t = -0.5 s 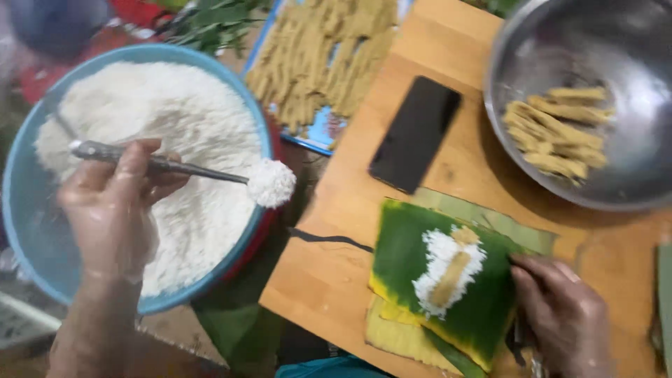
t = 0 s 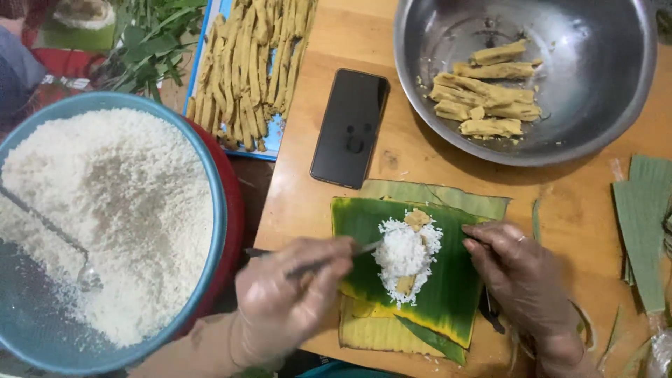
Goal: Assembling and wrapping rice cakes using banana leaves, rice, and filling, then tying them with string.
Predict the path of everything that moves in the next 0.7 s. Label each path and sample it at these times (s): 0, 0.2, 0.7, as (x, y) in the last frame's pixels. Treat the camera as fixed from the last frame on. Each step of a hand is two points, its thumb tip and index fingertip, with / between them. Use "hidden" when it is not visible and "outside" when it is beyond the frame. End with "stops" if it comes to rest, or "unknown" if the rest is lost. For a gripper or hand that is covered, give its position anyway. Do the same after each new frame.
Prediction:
metal spoon: (352, 253) (392, 258) (408, 253)
left hand: (341, 261)/(346, 252) (372, 324)/(382, 300) (407, 352)/(414, 326)
right hand: (469, 247)/(465, 232) (469, 249)/(466, 232) (460, 237)/(446, 212)

